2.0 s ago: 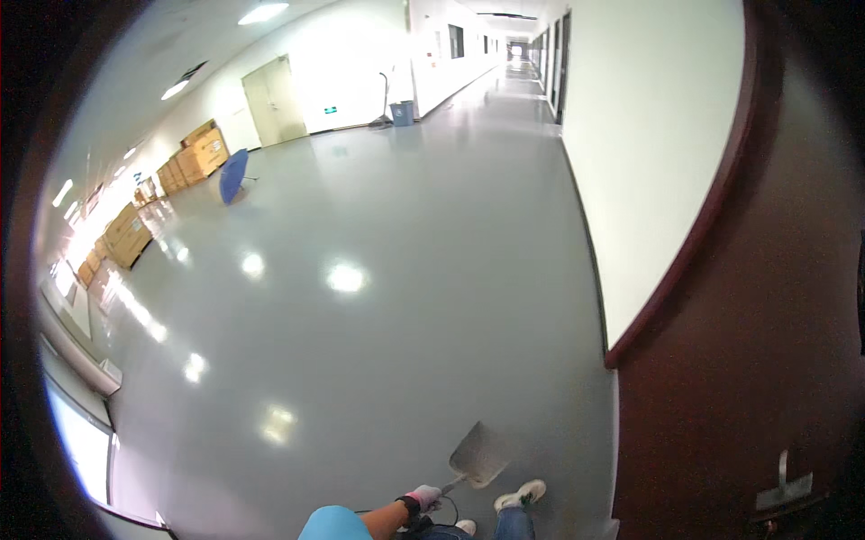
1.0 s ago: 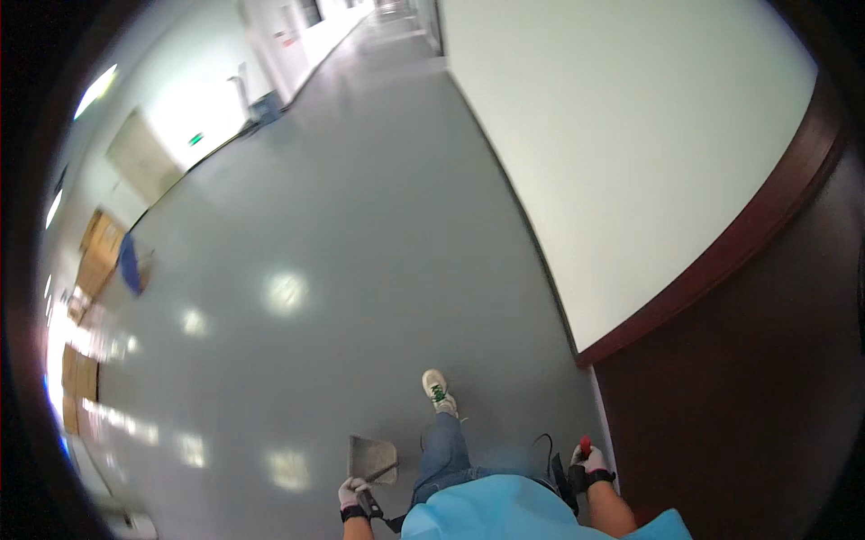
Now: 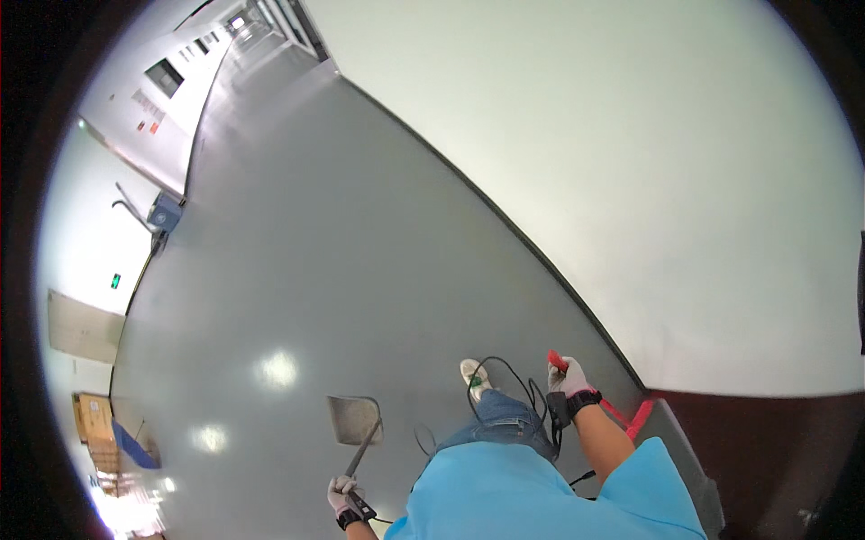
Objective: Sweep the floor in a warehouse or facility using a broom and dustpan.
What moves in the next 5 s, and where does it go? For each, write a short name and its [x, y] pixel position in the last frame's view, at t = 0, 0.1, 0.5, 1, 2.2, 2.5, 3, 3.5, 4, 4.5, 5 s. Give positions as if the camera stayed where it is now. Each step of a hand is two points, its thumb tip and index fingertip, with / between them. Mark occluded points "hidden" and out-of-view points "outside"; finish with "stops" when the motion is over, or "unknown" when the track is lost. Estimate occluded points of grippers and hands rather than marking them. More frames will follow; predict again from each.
gray long-handled dustpan: [357, 424] [370, 424] [387, 435] [351, 428] [287, 260] [276, 217] [267, 155] [266, 129] [277, 98] [296, 64] [319, 49]
red broom: [612, 410] [628, 409] [574, 347] [607, 394] [521, 219] [494, 176] [409, 87] [408, 89] [370, 47] [364, 45] [346, 40]
left hand: [333, 475]/[339, 479] [341, 469]/[348, 470] [367, 477]/[369, 484] [331, 444]/[331, 449] [265, 283]/[262, 286] [261, 236]/[259, 239] [251, 170]/[249, 171] [258, 138]/[256, 139] [266, 108]/[264, 108] [280, 69]/[276, 69] [306, 48]/[302, 48]
right hand: [562, 356]/[557, 356] [555, 339]/[550, 340] [565, 339]/[564, 338] [564, 354]/[562, 356] [480, 193]/[479, 194] [460, 157]/[459, 158] [389, 83]/[388, 83] [409, 86]/[407, 89] [362, 55]/[362, 55] [355, 50]/[353, 50] [325, 50]/[323, 51]

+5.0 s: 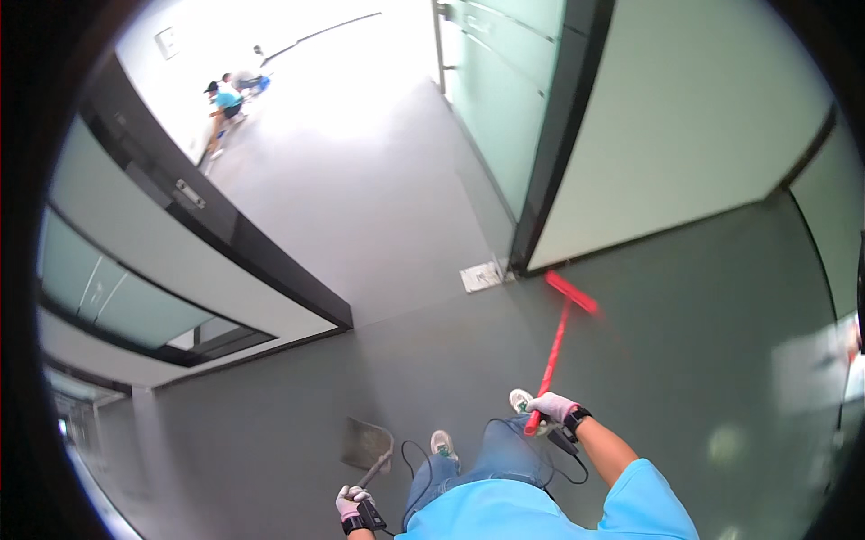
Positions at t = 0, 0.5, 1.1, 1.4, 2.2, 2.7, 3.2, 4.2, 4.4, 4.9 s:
gray long-handled dustpan: [369, 448] [329, 423] [322, 466] [297, 455] [268, 425] [305, 416] [290, 429] [316, 430] [310, 429] [309, 427]
red broom: [557, 343] [506, 418] [459, 507] [451, 461] [405, 428] [419, 502] [417, 493] [311, 494] [272, 479] [309, 485]
left hand: [345, 480]/[347, 490] [314, 463]/[311, 471] [294, 488]/[292, 493] [276, 483]/[275, 489] [248, 454]/[246, 459] [264, 435]/[261, 440] [249, 435]/[245, 438] [293, 413]/[290, 417] [295, 414]/[291, 415] [277, 408]/[279, 409]
right hand: [529, 407]/[533, 411] [507, 526]/[518, 515] outside outside outside outside outside [243, 532]/[240, 531] [211, 538]/[206, 537] [240, 527]/[240, 531]

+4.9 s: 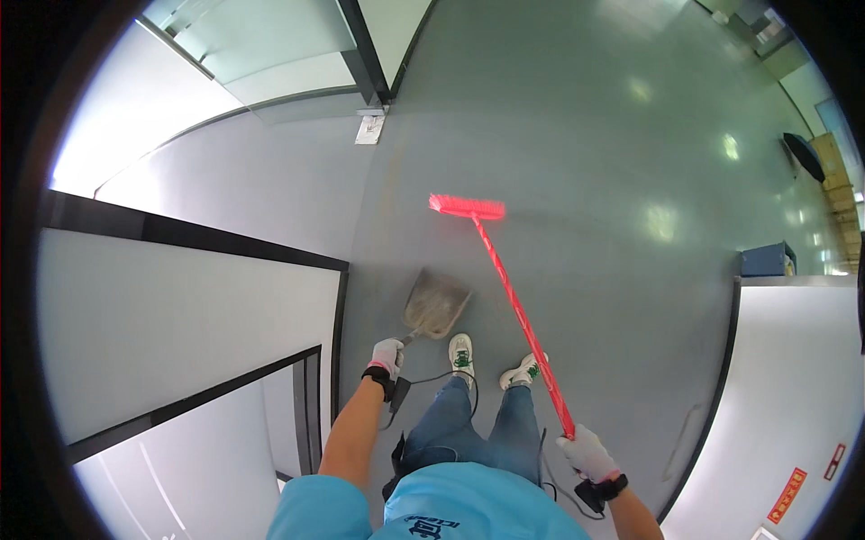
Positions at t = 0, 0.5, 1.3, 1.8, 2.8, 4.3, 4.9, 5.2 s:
gray long-handled dustpan: [437, 306] [407, 321] [385, 333] [418, 333] [430, 353] [397, 438] [466, 524] outside
red broom: [512, 297] [448, 359] [449, 367] [457, 360] [497, 481] [421, 344] [442, 390] [444, 413]
left hand: [401, 341]/[403, 340] [413, 349]/[412, 347] [389, 359]/[389, 365] [366, 376]/[362, 380] [374, 386]/[365, 393] [416, 487]/[421, 491] outside outside
right hand: [562, 440]/[568, 446] [590, 511]/[586, 512] [554, 479]/[562, 481] [529, 471]/[529, 471] outside [502, 402]/[507, 403] [521, 431]/[526, 431] [499, 437]/[499, 438]

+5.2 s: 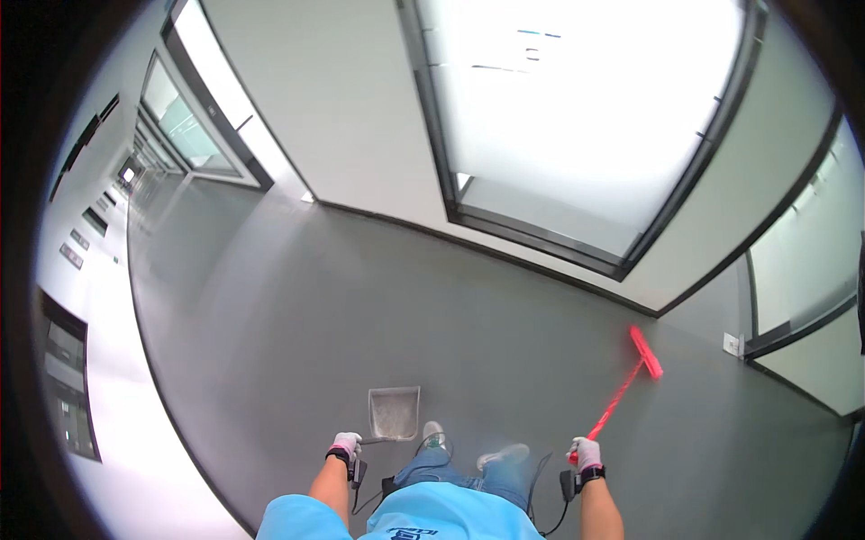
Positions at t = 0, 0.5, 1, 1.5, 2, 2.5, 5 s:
gray long-handled dustpan: [393, 414] [350, 435] [349, 464] [353, 475] [373, 520] outside outside
red broom: [620, 393] [523, 355] [450, 340] [469, 352] [472, 345] [415, 386] outside
left hand: [360, 434]/[360, 436] [320, 481]/[324, 483] [329, 505]/[331, 506] [357, 533]/[359, 536] outside outside outside
right hand: [575, 436]/[576, 436] [475, 395]/[475, 395] [443, 412]/[443, 418] [480, 419]/[483, 425] [487, 397]/[491, 400] [400, 423]/[400, 424] outside

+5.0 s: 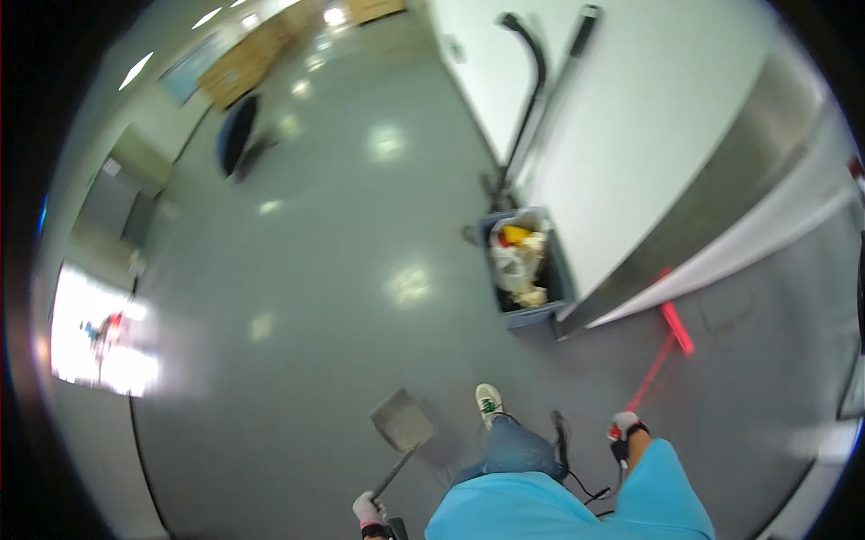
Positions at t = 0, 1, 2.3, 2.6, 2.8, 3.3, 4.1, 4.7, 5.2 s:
gray long-handled dustpan: [403, 425] [403, 351] [396, 364] [383, 362] [357, 345] [334, 320] [381, 223] [395, 217] [377, 222]
red broom: [657, 364] [470, 450] [454, 468] [506, 479] [511, 489] [498, 472] [401, 384] [321, 322] [345, 372]
left hand: [372, 490]/[372, 493] [352, 360]/[352, 363] [344, 355]/[343, 358] [321, 350]/[318, 352] [296, 347]/[293, 349] [281, 302]/[278, 305] [350, 188]/[343, 191] [370, 181]/[365, 181] [348, 167]/[342, 168]
right hand: [614, 426]/[613, 426] [384, 534]/[390, 537] outside [416, 518]/[415, 521] [435, 495]/[432, 495] [428, 455]/[422, 454] [310, 354]/[311, 357] [235, 283]/[234, 286] [310, 331]/[311, 331]

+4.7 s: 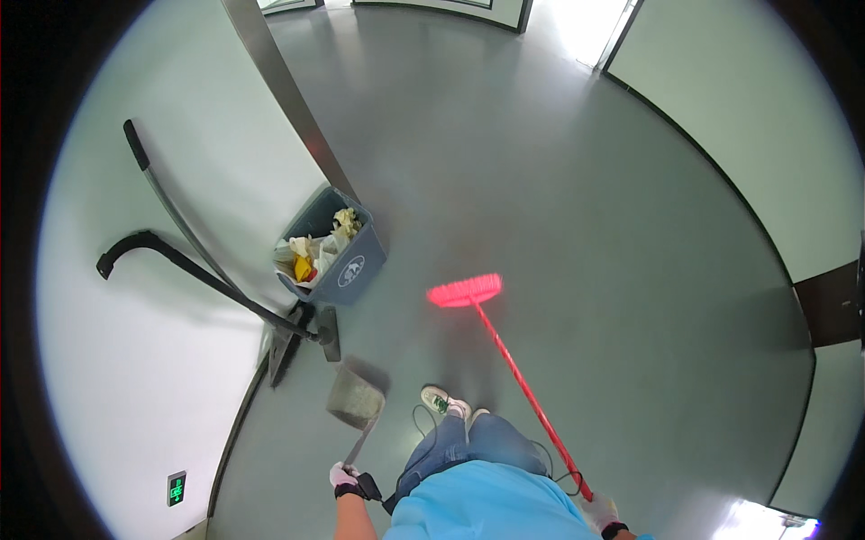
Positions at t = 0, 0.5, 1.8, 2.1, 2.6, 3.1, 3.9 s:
gray long-handled dustpan: [355, 401] [374, 416] [358, 454] [361, 451] [387, 447] [384, 449] [358, 454]
red broom: [515, 369] [522, 276] [470, 418] [489, 474] [497, 460] [427, 513] [391, 525]
left hand: [339, 460]/[341, 463] [341, 496]/[346, 501] [330, 510]/[334, 514] [335, 493]/[338, 491] [353, 478]/[356, 469] [371, 459]/[364, 458] [343, 469]/[344, 467]
right hand: [583, 494]/[589, 495] [531, 358]/[531, 363] [543, 508]/[550, 509] outside outside outside outside

